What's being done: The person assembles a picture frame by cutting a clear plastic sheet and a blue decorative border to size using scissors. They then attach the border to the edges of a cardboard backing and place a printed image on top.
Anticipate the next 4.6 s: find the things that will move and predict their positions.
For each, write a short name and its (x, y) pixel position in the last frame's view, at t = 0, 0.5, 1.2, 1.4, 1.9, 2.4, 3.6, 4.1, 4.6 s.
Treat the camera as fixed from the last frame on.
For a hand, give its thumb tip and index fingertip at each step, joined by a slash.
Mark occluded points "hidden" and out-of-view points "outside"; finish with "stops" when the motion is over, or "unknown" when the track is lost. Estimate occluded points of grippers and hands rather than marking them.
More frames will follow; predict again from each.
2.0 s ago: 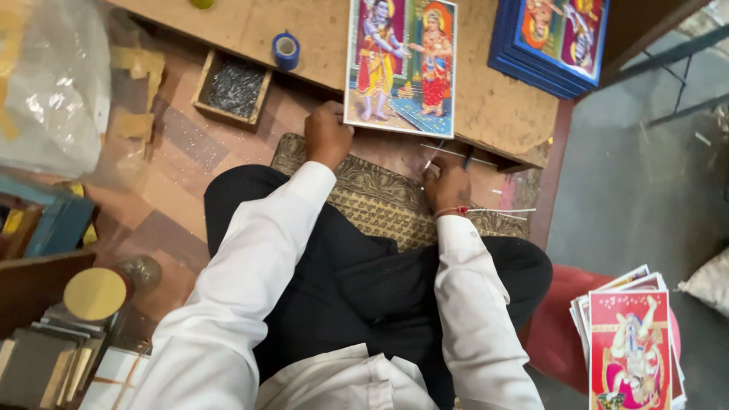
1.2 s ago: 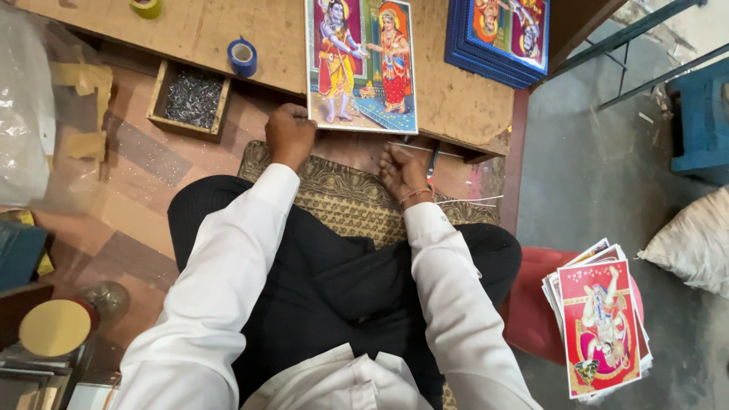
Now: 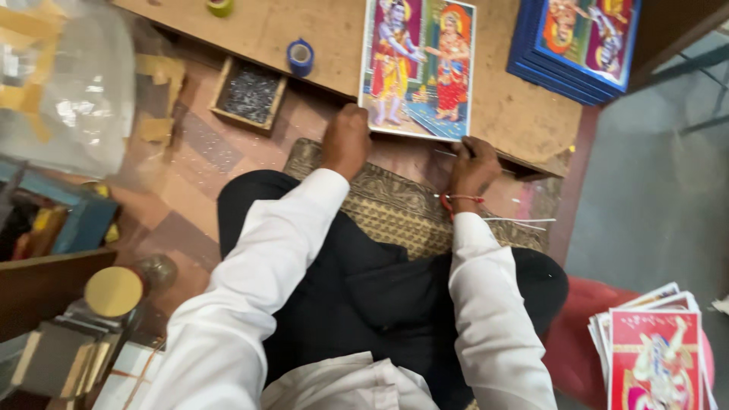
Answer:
roll of blue dotted tape: (300, 57) (298, 55) (374, 99) (399, 145) (404, 175) (357, 158) (327, 135) (328, 133) hidden
left hand: (364, 124)/(368, 119) (298, 53)/(287, 52) (374, 115)/(367, 98) (392, 161)/(390, 148) (403, 186)/(403, 172) (371, 169)/(352, 157) (346, 140)/(338, 135) stops
right hand: (460, 140)/(466, 132) (455, 142)/(466, 137) (446, 140)/(463, 134) (453, 151)/(453, 139) (418, 175)/(418, 171) (445, 158)/(447, 159) (460, 151)/(458, 158) stops

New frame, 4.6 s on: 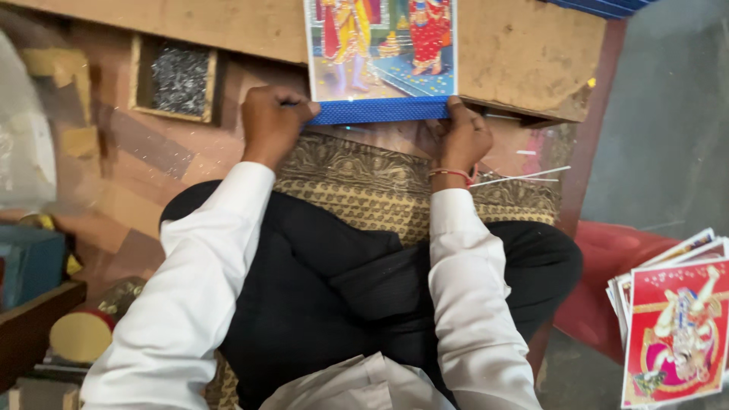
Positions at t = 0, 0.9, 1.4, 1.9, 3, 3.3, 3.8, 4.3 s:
orange-handled scissors: (452, 172) (452, 172) (452, 172) (452, 172) (452, 172) (452, 172) (452, 172) (468, 148)
left hand: (315, 107)/(305, 103) (317, 104)/(308, 106) (317, 107)/(309, 103) (320, 97)/(324, 96) (322, 100)/(323, 58) (323, 103)/(330, 69) stops
right hand: (456, 98)/(451, 107) (458, 97)/(454, 107) (459, 93)/(463, 93) (448, 97)/(464, 87) (427, 93)/(444, 81) (422, 97)/(442, 76) (468, 96)/(443, 75) (449, 154)/(483, 145)

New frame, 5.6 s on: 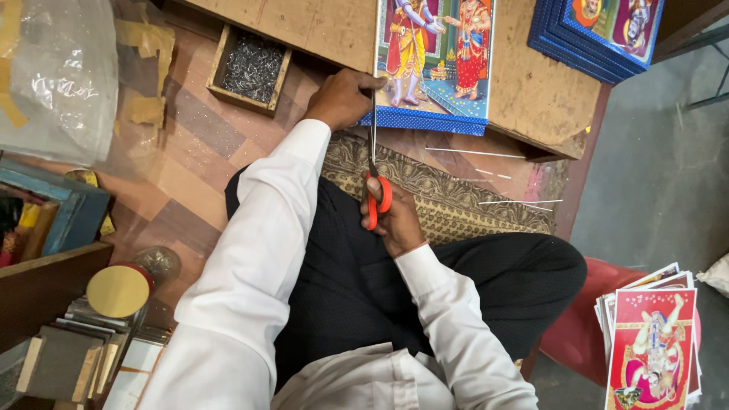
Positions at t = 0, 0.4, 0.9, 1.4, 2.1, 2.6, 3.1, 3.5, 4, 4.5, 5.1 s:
deity picture with cardboard backing: (435, 55) (434, 55) (433, 52) (430, 49) (424, 52) (422, 52) (465, 73) (532, 59) (463, 143) (457, 155) (458, 166)
orange-handled scissors: (374, 169) (373, 168) (381, 183) (432, 198) stops
left hand: (371, 104)/(385, 79) (370, 103)/(383, 79) (363, 111)/(381, 83) (322, 17)/outside (389, 116)/(391, 89) (359, 90)/(361, 71) (442, 124)/(435, 136) (481, 71)/(484, 13) (434, 121)/(426, 105) (433, 92)/(423, 113) (413, 89)/(412, 110)
right hand: (373, 181)/(362, 184) (369, 184)/(361, 186) (375, 206)/(377, 187) (440, 184)/(441, 172) (449, 123)/(467, 105) (450, 127)/(487, 99) (444, 141)/(440, 141) (562, 149)/(560, 136) (533, 149)/(542, 137) (556, 142)/(536, 148) (509, 174)/(512, 149)

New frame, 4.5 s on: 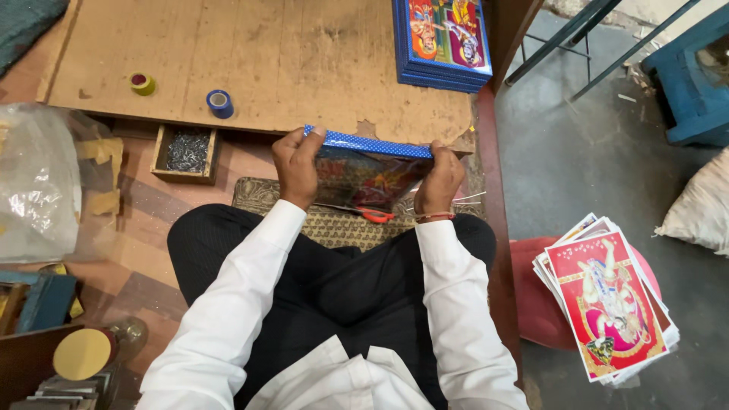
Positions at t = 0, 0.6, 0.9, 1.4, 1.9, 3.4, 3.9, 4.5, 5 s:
deity picture with cardboard backing: (367, 173) (359, 177) (374, 180) (367, 178) (362, 174) (333, 107) (334, 111) stops
left hand: (318, 127)/(319, 145) (303, 129)/(311, 146) (362, 164)/(370, 140) (342, 153)/(339, 144) (401, 159)/(397, 154) (297, 113)/(284, 105) (291, 152)/(284, 145) stops
right hand: (440, 142)/(429, 152) (390, 169)/(378, 147) (376, 159)/(374, 148) (415, 161)/(420, 151) (423, 157)/(424, 152) (380, 151)/(374, 151) (384, 154)/(386, 149) (390, 152)/(384, 160) (388, 153)/(384, 155)

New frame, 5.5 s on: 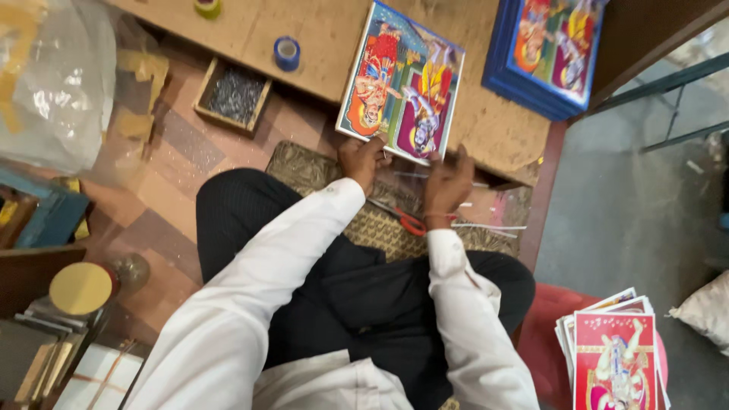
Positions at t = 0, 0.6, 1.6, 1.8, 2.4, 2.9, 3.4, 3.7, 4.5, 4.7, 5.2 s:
deity picture with cardboard backing: (402, 84) (464, 106) (380, 8) (373, 21) (309, 17) (323, 2) (324, 7) (338, 15) (364, 39) (369, 43) (380, 73)
orange-handled scissors: (395, 213) (395, 213) (376, 201) (386, 206) (410, 207) (425, 258) (405, 249) (403, 246) (426, 235) (442, 239) (457, 231)
left hand: (388, 128)/(389, 128) (385, 131)/(374, 114) (352, 143)/(357, 116) (341, 141)/(350, 118) (315, 134)/(323, 116) (336, 164)/(349, 138) (332, 164)/(343, 132) (333, 173)/(343, 137) (343, 195)/(353, 157) (343, 208)/(351, 166) (345, 218)/(354, 167)
right hand: (434, 148)/(458, 142) (485, 155)/(465, 159) (378, 208)/(381, 196) (391, 203)/(398, 193) (408, 223)/(410, 191) (413, 329)/(389, 238) (374, 298)/(386, 240) (367, 295)/(379, 236) (381, 273)/(397, 213) (393, 268)/(412, 205) (407, 259)/(420, 199)

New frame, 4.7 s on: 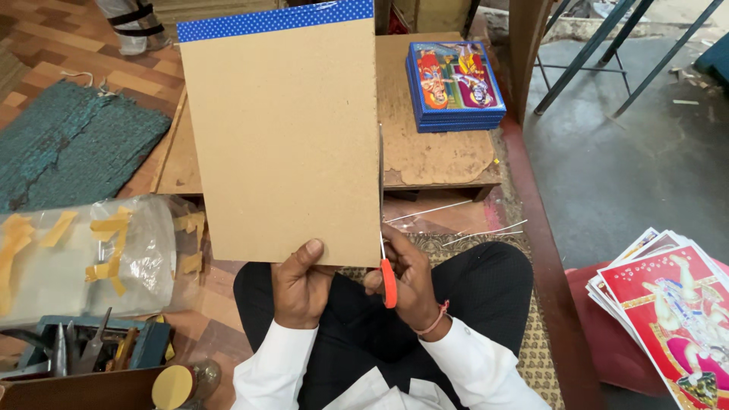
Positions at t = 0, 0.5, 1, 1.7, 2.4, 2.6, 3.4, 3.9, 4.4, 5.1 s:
deity picture with cardboard backing: (287, 141) (303, 154) (324, 163) (307, 160) (294, 154) (282, 138) (360, 164) (365, 161) stops
orange-handled scissors: (383, 233) (388, 224) (405, 204) (384, 220) (398, 265) (384, 253) (376, 249) stops
left hand: (314, 244)/(313, 216) (320, 251)/(317, 217) (327, 256)/(321, 221) (316, 257)/(314, 223) (307, 243)/(298, 212) (306, 199)/(297, 184) (331, 223)/(322, 208) (343, 213)/(340, 209) (349, 213)/(341, 206) (357, 210)/(360, 204)
right hand: (367, 273)/(370, 226) (375, 263)/(374, 220) (398, 245)/(389, 216) (363, 255)/(372, 209) (405, 269)/(410, 252) (398, 266)/(398, 252) (405, 216)/(410, 199) (416, 204)/(419, 192) (411, 206)/(420, 193) (399, 208)/(393, 202)

